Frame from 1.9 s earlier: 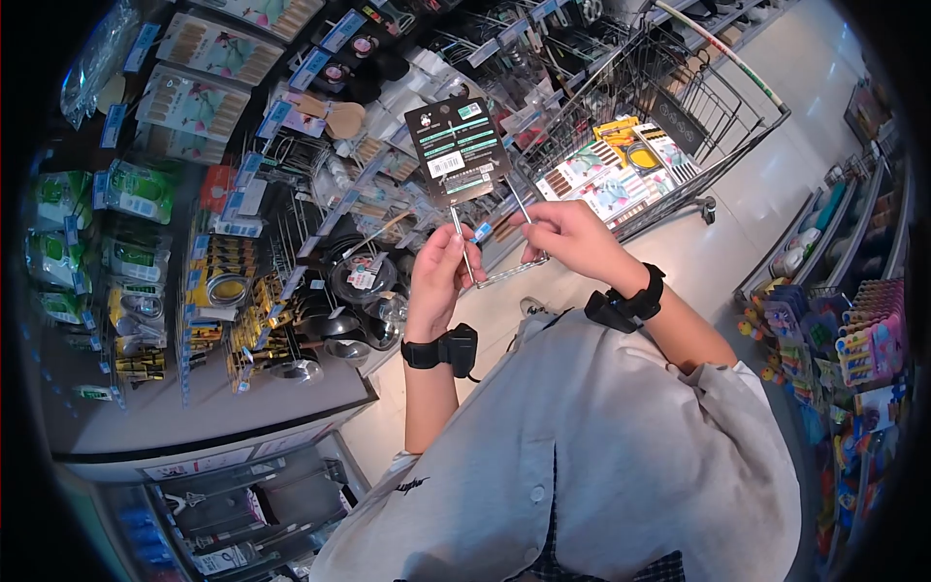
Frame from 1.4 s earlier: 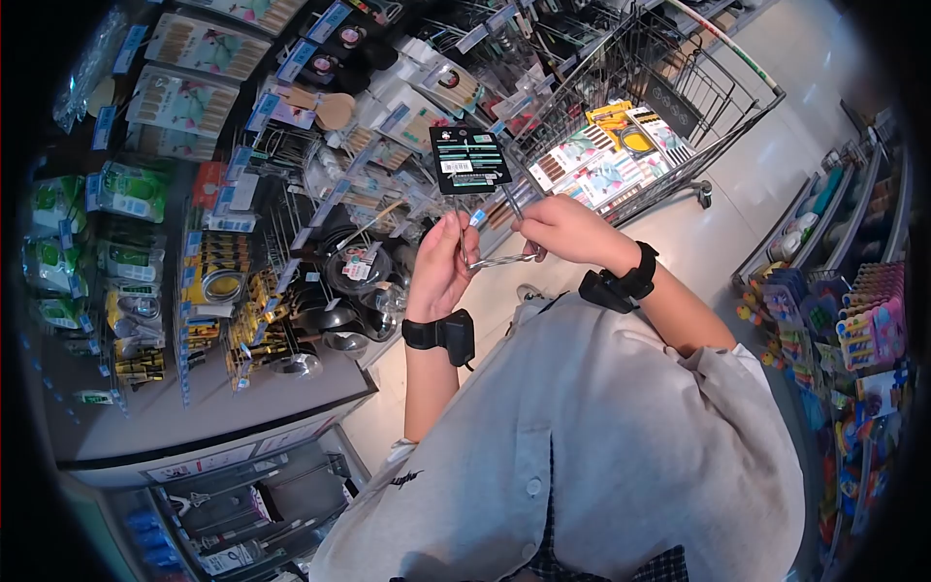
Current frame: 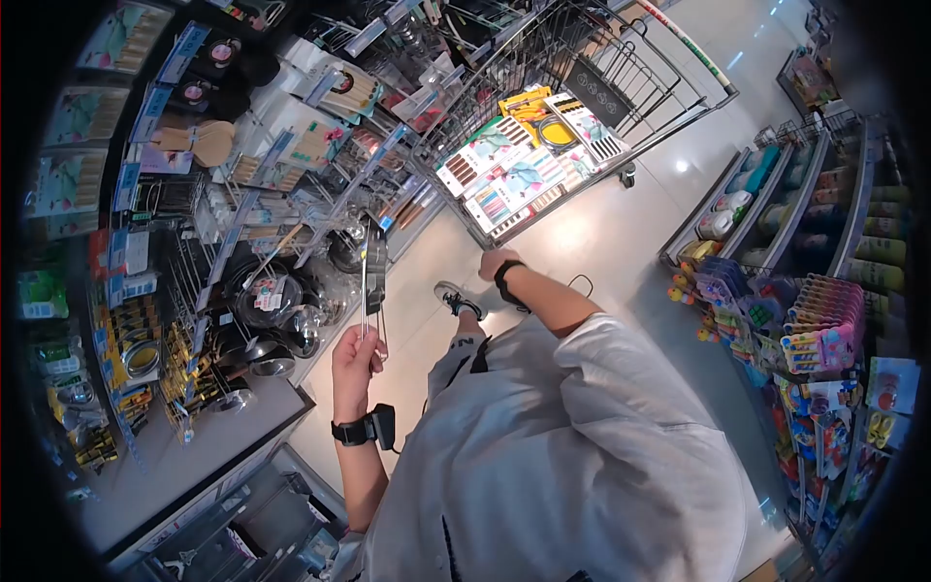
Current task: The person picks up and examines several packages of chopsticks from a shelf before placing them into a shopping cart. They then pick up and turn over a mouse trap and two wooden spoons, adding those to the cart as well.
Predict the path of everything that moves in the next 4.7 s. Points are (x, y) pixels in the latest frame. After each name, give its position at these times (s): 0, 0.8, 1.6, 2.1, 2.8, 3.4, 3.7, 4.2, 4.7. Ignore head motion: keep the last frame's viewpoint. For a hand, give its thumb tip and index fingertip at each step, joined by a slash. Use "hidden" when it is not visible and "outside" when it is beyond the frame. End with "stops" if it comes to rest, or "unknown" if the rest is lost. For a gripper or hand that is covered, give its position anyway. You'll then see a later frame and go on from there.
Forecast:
metal wire tool with black card: (372, 284) (383, 279) (518, 219) (543, 227) (503, 181) stops
wire shopping cart: (560, 128) (554, 139) (539, 197) stops
wooden spoon on purple card: (189, 143) (189, 143) (189, 143) (189, 143) (189, 143) (191, 140) (193, 134) (195, 130) (205, 167)
left hand: (372, 331)/(377, 333) (375, 315)/(377, 317) (524, 244)/(526, 251) (554, 254)/(551, 261) (289, 216)/(301, 209) (181, 188)/(164, 179) (180, 176)/(158, 172) (169, 180)/(152, 177) (162, 203)/(163, 190)
right hand: (486, 267)/(489, 265) (487, 278)/(496, 270) (563, 236)/(557, 231) (579, 228)/(572, 217) (479, 130)/(468, 129) (210, 163)/(205, 157) (175, 156)/(166, 125) (165, 160)/(166, 139) (150, 192)/(156, 175)

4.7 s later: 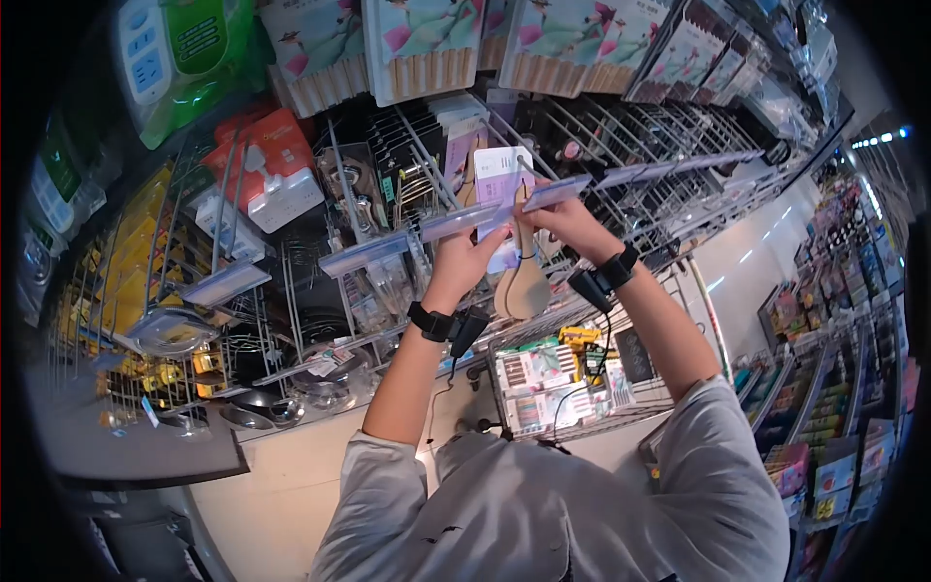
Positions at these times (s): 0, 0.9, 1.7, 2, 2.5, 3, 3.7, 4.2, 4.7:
wooden spoon on purple card: (514, 233) (559, 337) (654, 382) (657, 388) (670, 406) (657, 391) (667, 414) (651, 396) (654, 390)
wooden spoon on purple card: hidden (536, 329) (606, 357) (605, 359) (625, 366) (637, 375) (647, 402) (644, 408) (670, 392)
left hand: (501, 232)/(495, 215) (531, 323)/(539, 325) (600, 349)/(602, 345) (600, 354)/(602, 346) (622, 367)/(620, 356) (634, 380)/(632, 368) (653, 386)/(655, 394) (655, 387)/(660, 393) (671, 392)/(680, 383)
right hand: (522, 214)/(515, 198) (585, 318)/(578, 304) (693, 365)/(683, 361) (696, 374)/(687, 370) (706, 393)/(697, 395) (690, 423)/(687, 404) (704, 436)/(696, 422) (686, 435)/(673, 420) (686, 429)/(675, 415)

